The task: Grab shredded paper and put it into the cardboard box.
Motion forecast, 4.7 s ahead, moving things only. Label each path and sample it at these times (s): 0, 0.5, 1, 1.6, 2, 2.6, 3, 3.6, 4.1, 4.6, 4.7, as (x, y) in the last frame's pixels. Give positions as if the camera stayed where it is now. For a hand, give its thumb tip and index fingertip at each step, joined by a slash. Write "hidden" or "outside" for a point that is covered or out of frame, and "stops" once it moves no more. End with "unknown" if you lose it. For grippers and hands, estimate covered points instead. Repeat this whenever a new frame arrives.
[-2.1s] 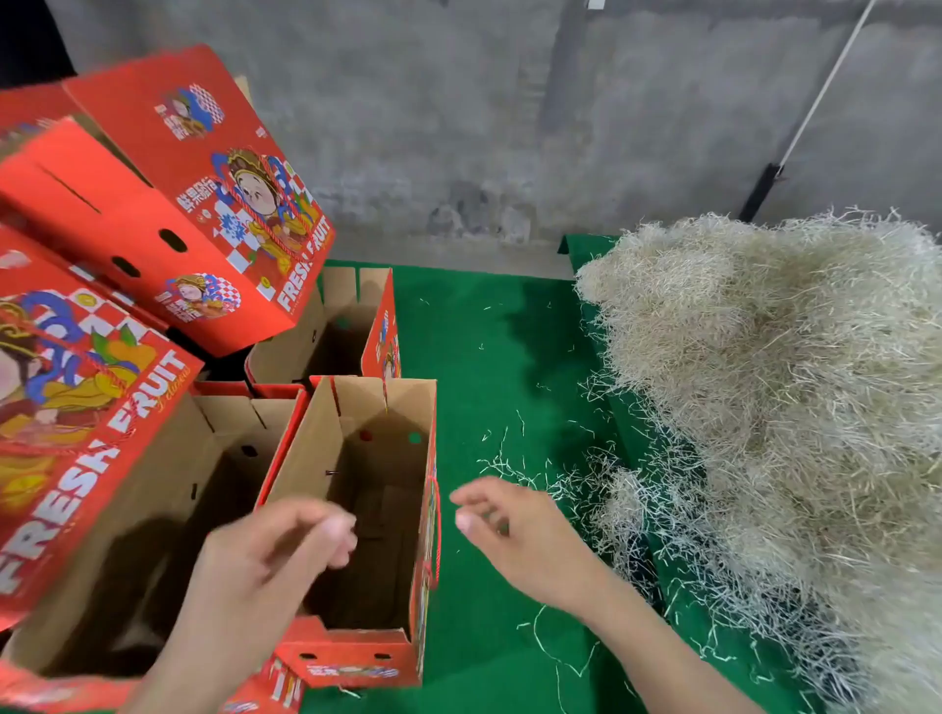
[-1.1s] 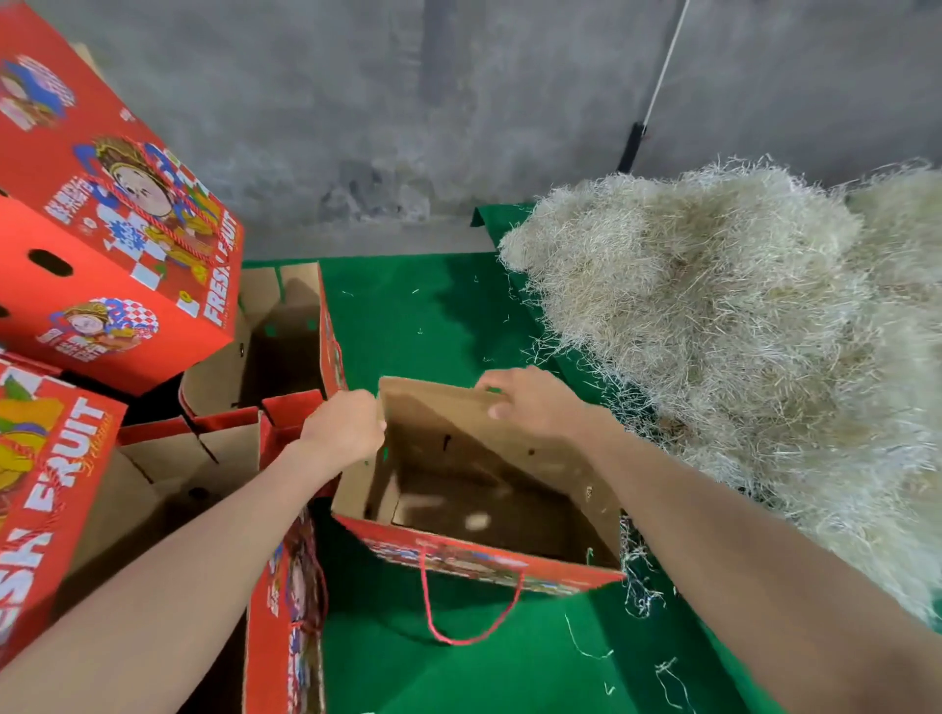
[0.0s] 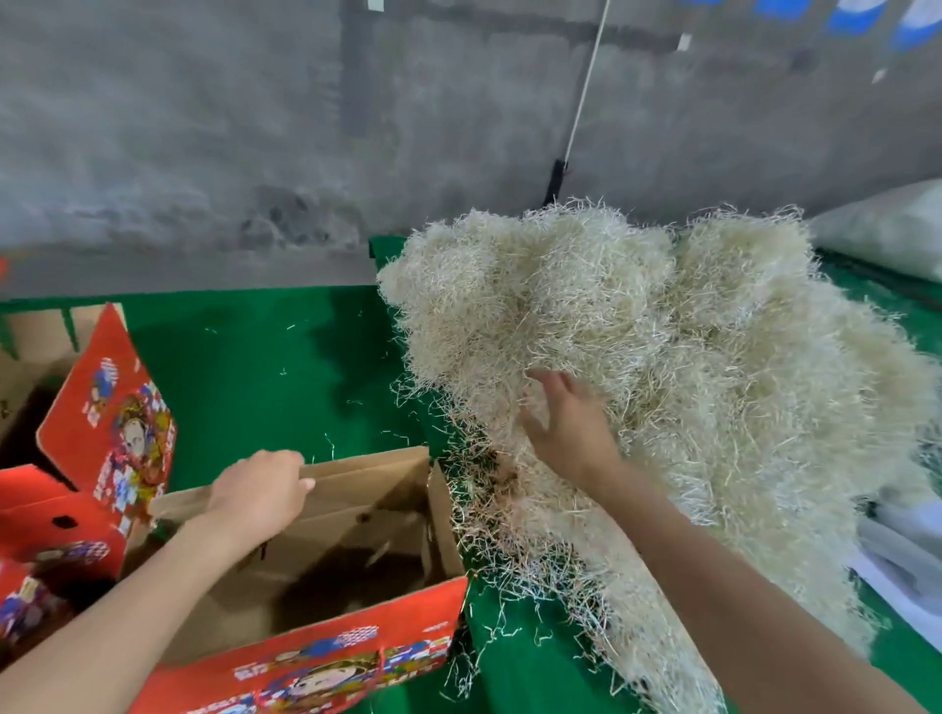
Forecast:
red cardboard fruit box: (302, 589) (417, 484) stops
clump of shredded paper: hidden (572, 356) (555, 325) (538, 304) (556, 284) (510, 265) (494, 266) (468, 280) (483, 291) (502, 291) (503, 278)
left hand: (321, 467)/(304, 478) (599, 393)/(545, 303) (589, 342)/(531, 309) (539, 264)/(525, 266) (566, 310)/(504, 326) (531, 254)/(543, 254) (488, 248)/(499, 243) (463, 253)/(468, 250) (480, 289)/(489, 291) (497, 308)/(509, 304) (500, 290)/(512, 288)
right hand: (518, 411)/(529, 359) (597, 356)/(597, 333) (589, 293)/(563, 260) (582, 314)/(577, 297) (610, 273)/(621, 239) (537, 356)/(552, 317) (613, 358)/(611, 283) (607, 385)/(608, 349) (593, 339)/(579, 326) (585, 342)/(588, 216) (538, 362)/(528, 278)

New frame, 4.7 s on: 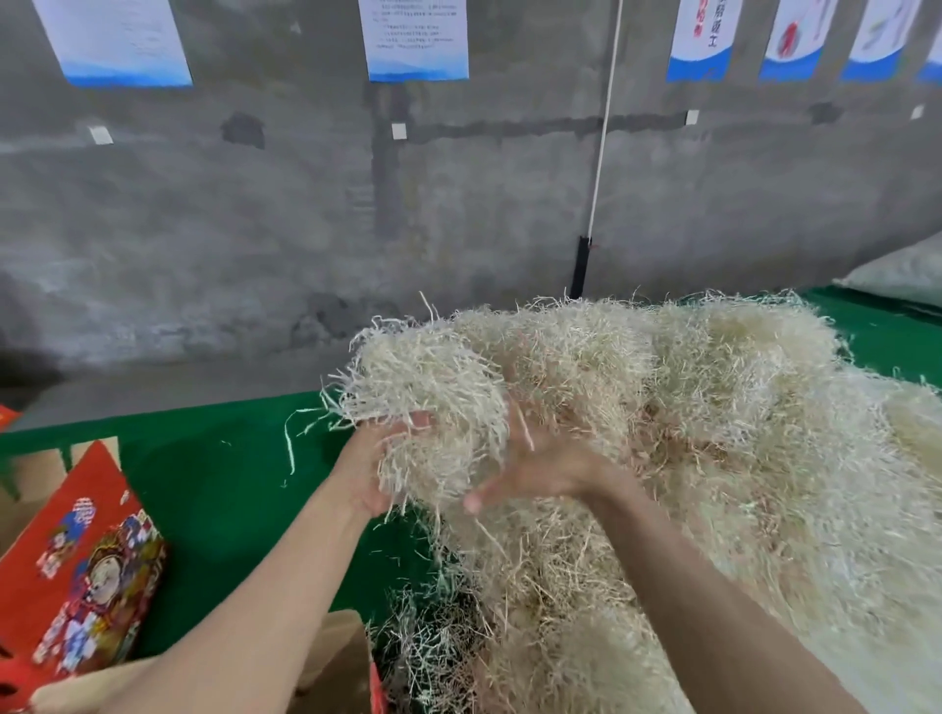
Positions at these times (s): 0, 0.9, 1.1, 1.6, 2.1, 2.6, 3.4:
clump of shredded paper: (424, 409) (466, 389) (451, 350) (379, 330) (102, 528) outside outside
left hand: (426, 420)/(431, 422) (427, 397)/(437, 344) (409, 367)/(423, 363) (359, 354)/(362, 327) (84, 579)/(125, 547) outside/(120, 699) outside/(101, 689)
right hand: (453, 514)/(468, 399) (622, 457)/(606, 418) (612, 459)/(610, 425) (546, 290)/(539, 250) (67, 585)/(108, 525) outside (295, 705)/(264, 691)

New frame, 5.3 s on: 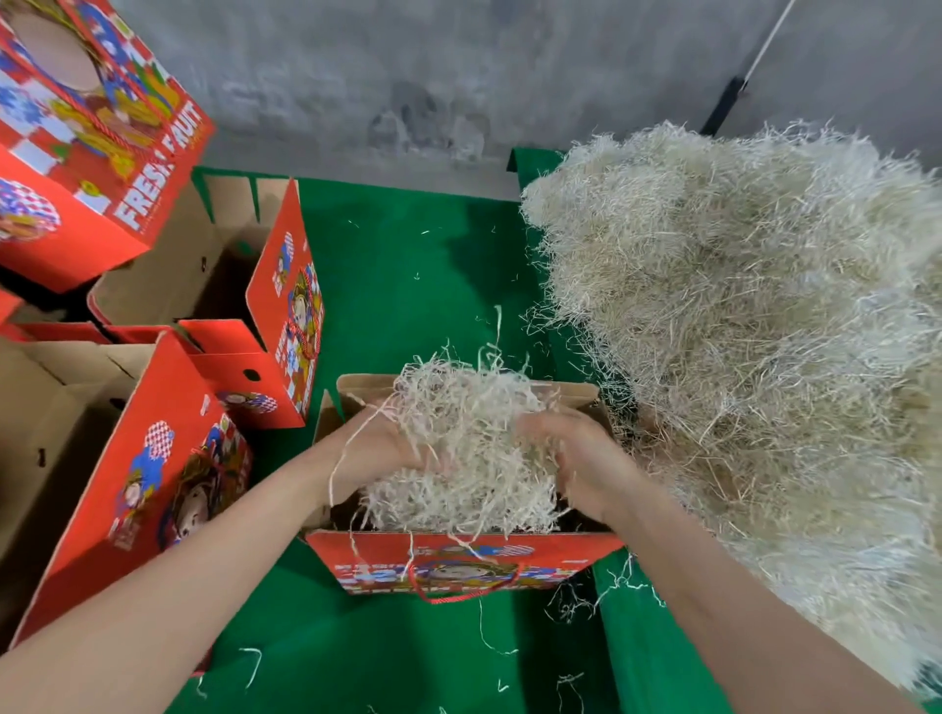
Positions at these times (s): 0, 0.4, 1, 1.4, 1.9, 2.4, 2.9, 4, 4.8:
clump of shredded paper: (464, 449) (476, 458) (469, 448) (439, 435) (467, 469) (463, 516) (451, 521) (453, 522) (452, 529)
right hand: (502, 437)/(508, 422) (545, 444)/(552, 406) (550, 422)/(532, 406) (486, 475)/(476, 416) (541, 471)/(525, 466) (508, 495)/(520, 499) (487, 521)/(475, 523) (479, 541)/(469, 539) (511, 515)/(494, 515)

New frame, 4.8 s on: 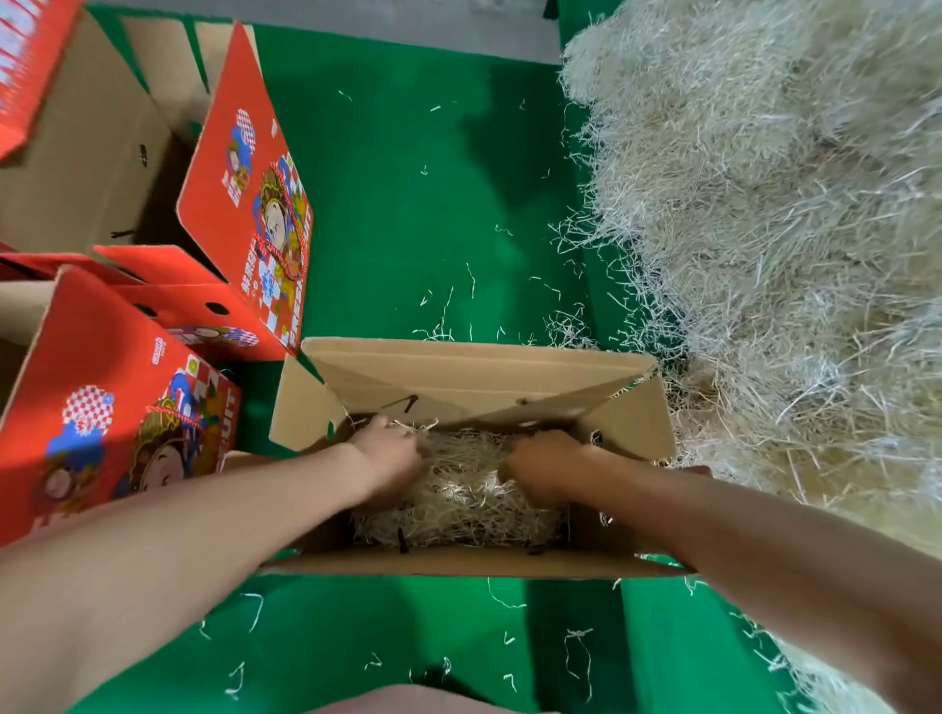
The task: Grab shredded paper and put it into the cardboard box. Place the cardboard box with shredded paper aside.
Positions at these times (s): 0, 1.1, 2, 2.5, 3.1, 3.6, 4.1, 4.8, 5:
red cardboard fruit box: (474, 464) (450, 348) (465, 163) (485, 124) (543, 73) stops
red cardboard fruit box: (22, 59) (22, 59) (22, 59) (22, 59) (22, 59) (22, 59) outside (500, 246) (485, 427)
clump of shredded paper: (459, 489) (434, 364) (434, 364) (434, 364) (434, 364) hidden hidden hidden hidden
left hand: (394, 466)/(410, 463) (422, 358)/(363, 282) (430, 132)/(423, 80) (227, 152)/(184, 80) (215, 158)/(204, 110) outside unknown
right hand: (527, 477)/(507, 472) (487, 442)/(479, 353) (504, 221)/(498, 210) (519, 145)/(507, 142) (574, 93)/(583, 74) (227, 50)/(205, 29) outside outside/(811, 12) (644, 335)/(641, 337)

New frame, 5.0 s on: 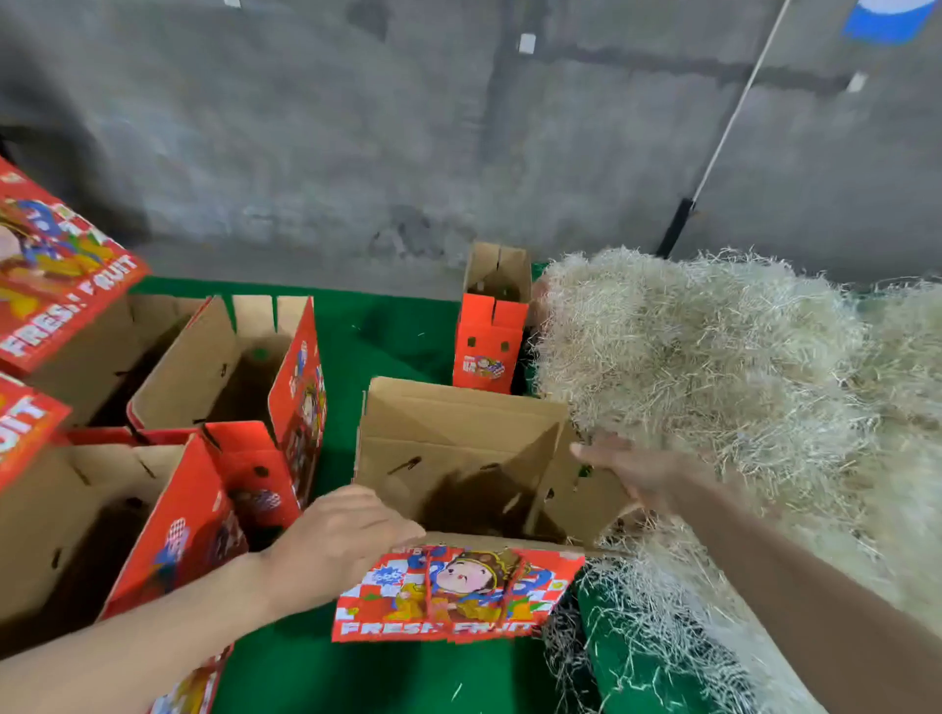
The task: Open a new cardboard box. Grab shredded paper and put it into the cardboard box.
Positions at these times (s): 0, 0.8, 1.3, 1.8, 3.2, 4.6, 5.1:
red cardboard fruit box: (471, 512) (468, 611) (521, 583) hidden hidden hidden hidden
clump of shredded paper: hidden hidden hidden (775, 413) (772, 357) (761, 346) (755, 369)
left hand: (410, 526)/(421, 535) (465, 514)/(455, 495) (660, 467)/(654, 444) (799, 443)/(769, 366) (747, 324)/(771, 327) unknown
right hand: (566, 453)/(574, 464) (593, 556)/(585, 555) (718, 473)/(707, 464) (805, 440)/(807, 397) (890, 372)/(910, 253) (813, 406)/(825, 321) (880, 405)/(868, 325)

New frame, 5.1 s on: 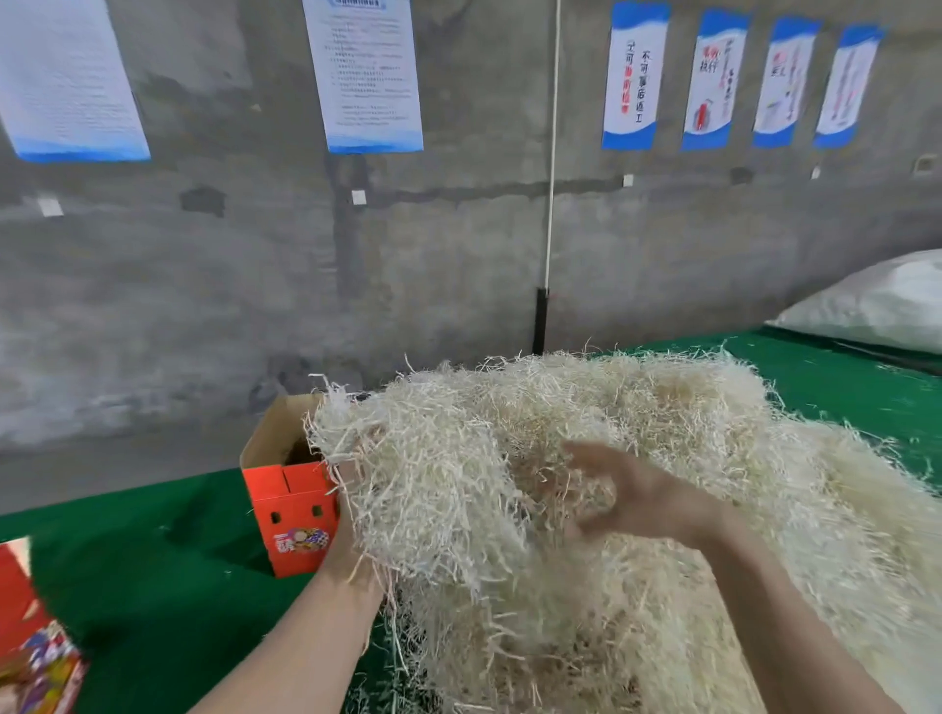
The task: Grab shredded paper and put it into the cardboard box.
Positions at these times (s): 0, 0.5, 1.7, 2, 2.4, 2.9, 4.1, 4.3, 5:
clump of shredded paper: (470, 514) (474, 540) (445, 415) (450, 402) (484, 505) (460, 433) (284, 433) (94, 560) outside
right hand: (560, 538)/(541, 443) (587, 469)/(577, 429) (586, 579)/(561, 502) (528, 492)/(513, 486) (583, 450)/(563, 412) (568, 547)/(557, 493) (330, 457)/(363, 349) (138, 569)/(217, 442) outside

